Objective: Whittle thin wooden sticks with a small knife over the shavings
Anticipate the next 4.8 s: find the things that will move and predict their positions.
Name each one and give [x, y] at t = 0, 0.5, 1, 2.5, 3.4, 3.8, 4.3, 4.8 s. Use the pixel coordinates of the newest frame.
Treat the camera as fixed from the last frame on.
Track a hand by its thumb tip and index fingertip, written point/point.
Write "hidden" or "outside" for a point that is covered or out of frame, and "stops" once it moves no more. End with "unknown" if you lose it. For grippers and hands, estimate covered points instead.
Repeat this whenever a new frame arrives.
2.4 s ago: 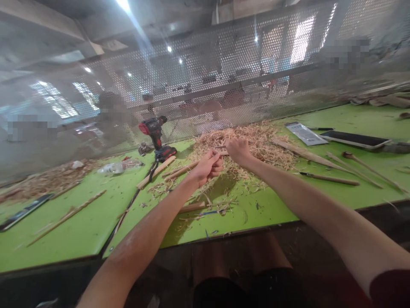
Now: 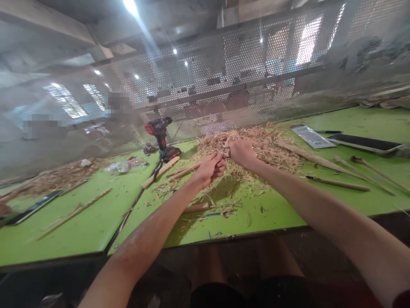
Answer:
small dark-bladed knife: [226, 148] [227, 144] hidden [220, 155] [228, 147] [230, 144] [233, 141] [237, 138]
right hand: [231, 148]/[231, 151] [236, 144]/[234, 147] [254, 137]/[257, 142] [226, 149]/[225, 152] [230, 147]/[230, 149] [234, 144]/[233, 145] [241, 143]/[239, 145] [238, 138]/[238, 146]

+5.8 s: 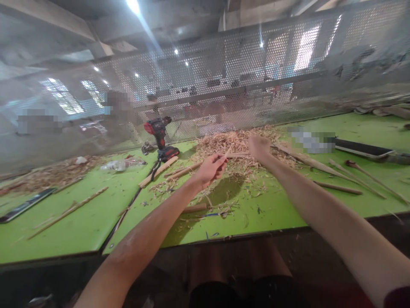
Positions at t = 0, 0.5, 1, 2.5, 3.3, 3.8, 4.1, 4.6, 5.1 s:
small dark-bladed knife: [234, 138] [233, 138] [242, 135] hidden [222, 155] [236, 143] [222, 155] [221, 154] hidden
right hand: [252, 145]/[250, 147] [220, 145]/[226, 149] [227, 145]/[229, 144] [245, 145]/[243, 146] [228, 148]/[227, 152] [237, 142]/[237, 147] [226, 155]/[227, 158] [229, 149]/[228, 152] unknown

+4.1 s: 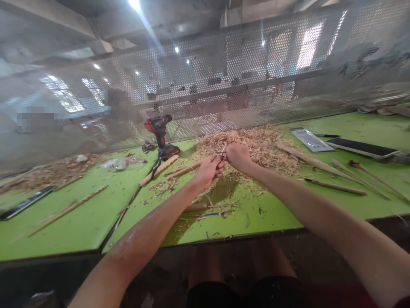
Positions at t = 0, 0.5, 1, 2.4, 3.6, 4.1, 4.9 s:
thin pale wooden stick: [223, 152] [222, 154] [228, 160] [223, 155] [232, 156] [221, 151] [229, 153]
left hand: [222, 155]/[224, 160] [224, 154]/[223, 161] [227, 158]/[227, 164] [224, 158]/[225, 163] [231, 158]/[230, 164] [224, 153]/[223, 159] [229, 156]/[229, 162]

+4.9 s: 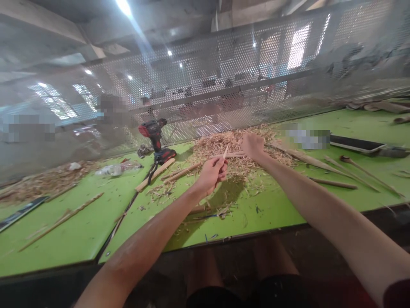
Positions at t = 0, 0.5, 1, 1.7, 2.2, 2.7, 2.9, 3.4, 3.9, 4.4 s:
thin pale wooden stick: [225, 154] [216, 152] [224, 157] [215, 152] [228, 156] [216, 151] [218, 149] [218, 156] [221, 152] [218, 153]
small dark-bladed knife: [220, 152] [219, 154] [217, 154] [215, 155] [222, 149] [229, 143] [220, 153] [221, 149] [226, 147] [218, 157]
left hand: [225, 157]/[225, 163] [222, 153]/[217, 159] [226, 159]/[223, 164] [220, 155]/[217, 158] [231, 160]/[225, 165] [217, 157]/[220, 160] [220, 155]/[220, 157] [225, 156]/[223, 160] [226, 154]/[223, 158] [223, 155]/[220, 160]
right hand: [243, 141]/[243, 143] [222, 155]/[222, 158] unknown

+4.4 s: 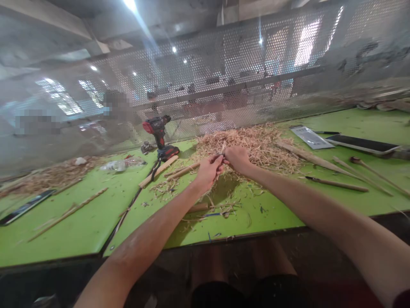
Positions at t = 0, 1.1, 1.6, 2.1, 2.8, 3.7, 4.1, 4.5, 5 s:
thin pale wooden stick: [223, 151] [223, 149] [221, 149] [231, 157] [221, 147] [225, 153] [225, 149] stops
small dark-bladed knife: [222, 156] [221, 155] [220, 153] [220, 152] [221, 152] [231, 144] [237, 140] [223, 153] [225, 149]
left hand: [227, 154]/[224, 159] [227, 155]/[224, 156] [225, 155]/[223, 155] [235, 160]/[233, 160] [225, 154]/[223, 155] [231, 156]/[229, 158] stops
right hand: [228, 155]/[227, 158] [227, 155]/[227, 156] [228, 147]/[227, 150] [248, 141]/[246, 142] [227, 152]/[229, 155] unknown

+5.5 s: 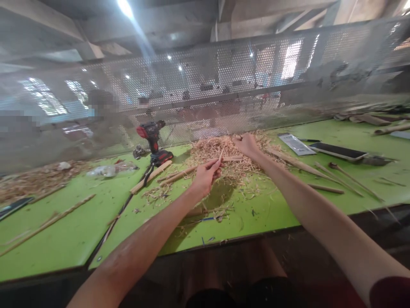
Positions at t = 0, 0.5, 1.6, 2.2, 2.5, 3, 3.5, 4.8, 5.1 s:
thin pale wooden stick: [221, 154] [217, 153] [219, 157] [218, 156] [209, 152] [201, 154] [207, 154] [210, 155] [211, 156]
small dark-bladed knife: [239, 139] [236, 135] [237, 136] [238, 137] [233, 138] [220, 162] [229, 155] [231, 153] [231, 152]
left hand: [225, 160]/[223, 160] [222, 158]/[219, 159] [223, 161]/[222, 161] [222, 160]/[220, 162] [214, 157]/[209, 157] [207, 151]/[197, 151] [197, 147]/[195, 149] [197, 157]/[196, 149] [200, 158]/[198, 149]
right hand: [232, 139]/[238, 145] [219, 135]/[221, 145] [222, 145]/[224, 147] [225, 141]/[234, 146] [220, 147]/[224, 146] [207, 168]/[215, 172] [219, 160]/[223, 162] [224, 158]/[225, 157] [227, 159]/[227, 156]

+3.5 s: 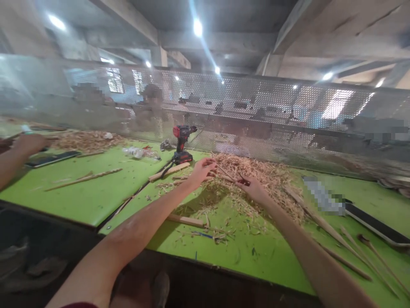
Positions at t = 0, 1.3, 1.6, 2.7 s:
left hand: [218, 162]/[214, 163] [213, 171]/[215, 163] stops
right hand: [233, 182]/[236, 185] [238, 182]/[239, 181] stops

